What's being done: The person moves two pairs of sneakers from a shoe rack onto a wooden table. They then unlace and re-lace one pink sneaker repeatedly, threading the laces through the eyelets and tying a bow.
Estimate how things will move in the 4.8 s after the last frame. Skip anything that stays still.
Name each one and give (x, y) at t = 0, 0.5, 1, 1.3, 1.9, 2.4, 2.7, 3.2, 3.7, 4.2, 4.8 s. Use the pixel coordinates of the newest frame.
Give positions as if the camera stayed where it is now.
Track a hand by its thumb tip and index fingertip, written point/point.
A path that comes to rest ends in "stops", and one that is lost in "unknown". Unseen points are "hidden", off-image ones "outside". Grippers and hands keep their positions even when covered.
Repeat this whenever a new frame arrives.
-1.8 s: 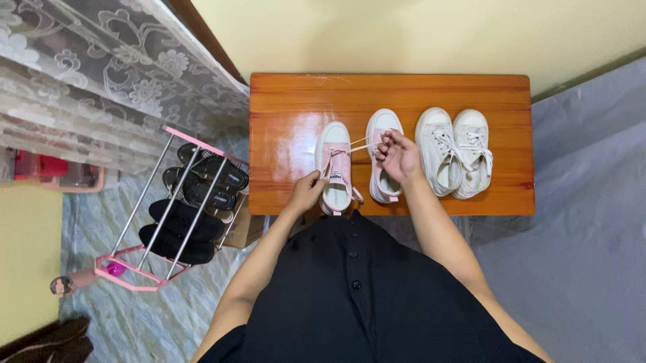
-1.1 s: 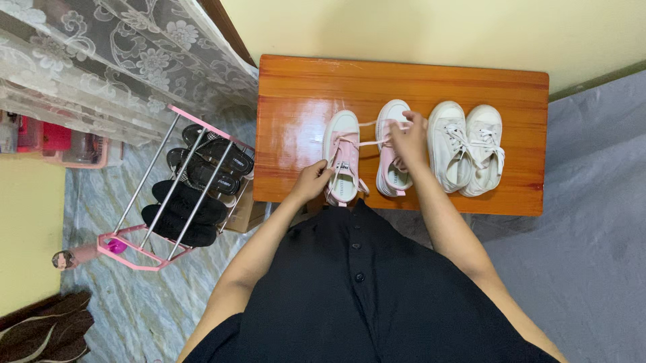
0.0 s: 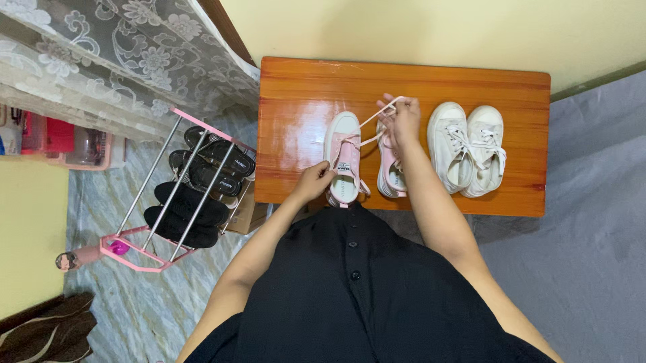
pale pink shoelace: (371, 126) (355, 144) (353, 147) (350, 152) (352, 155) (348, 159) (344, 165) stops
left hand: (335, 172)/(327, 176) (338, 170)/(336, 160) (339, 169)/(337, 162) (333, 154)/(331, 148) (338, 144)/(336, 143) (326, 151)/(327, 152) (326, 168)/(325, 167) (337, 145)/(338, 137) (349, 141)/(346, 138) (345, 134)/(344, 139) (355, 138)/(353, 146)
right hand: (401, 99)/(400, 100) (374, 135)/(366, 133) (362, 153)/(366, 150) (358, 165)/(360, 166) (360, 177)/(365, 175) (367, 161)/(371, 146) (359, 157)/(364, 156) (354, 177)/(358, 174) (355, 183)/(358, 179) stops

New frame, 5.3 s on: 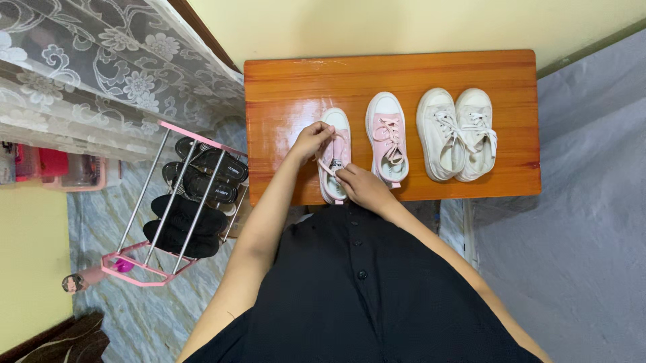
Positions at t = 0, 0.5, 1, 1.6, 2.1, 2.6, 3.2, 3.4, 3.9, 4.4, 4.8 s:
pale pink shoelace: (329, 164) (329, 163) (329, 165) (330, 159) (329, 156) (330, 155) (328, 152) (329, 154) (329, 156) (328, 153) (320, 143)
left hand: (332, 127)/(332, 134) (334, 128)/(333, 131) (339, 127)/(338, 130) (330, 121)/(327, 127) (324, 115)/(327, 122) (330, 134)/(324, 136) (306, 95)/(307, 105) (331, 121)/(323, 125) (332, 144)/(328, 139) (335, 129)/(329, 127) (310, 102)/(309, 102)
right hand: (338, 182)/(337, 176) (333, 187)/(336, 184) (336, 183)/(343, 175) (352, 167)/(355, 177) (348, 177)/(356, 179) stops

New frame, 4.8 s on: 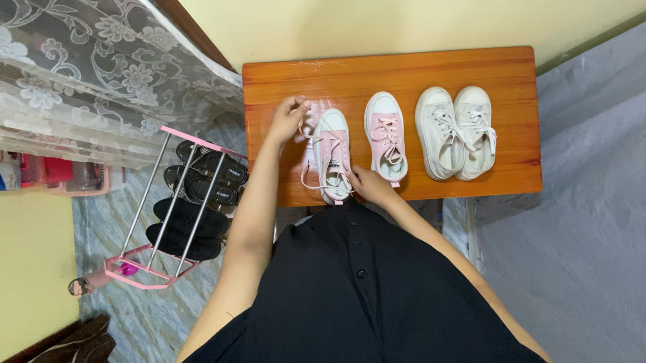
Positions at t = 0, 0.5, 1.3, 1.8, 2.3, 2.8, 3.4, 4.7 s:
pale pink shoelace: (319, 144) (302, 130) (322, 155) (323, 156) (324, 157) (323, 152) (327, 149) (320, 159)
left hand: (307, 104)/(306, 104) (245, 88)/(251, 88) (327, 146)/(326, 139) (329, 138)/(327, 136) (333, 136)/(334, 135) (318, 138)/(306, 129) (325, 156)/(313, 141) (302, 147)/(287, 143)
right hand: (347, 174)/(352, 176) (347, 175)/(353, 177) (346, 176)/(352, 178) (346, 175)/(351, 177) (346, 175)/(352, 177) (349, 167)/(354, 170) (347, 139)/(348, 137) (344, 151)/(347, 142)

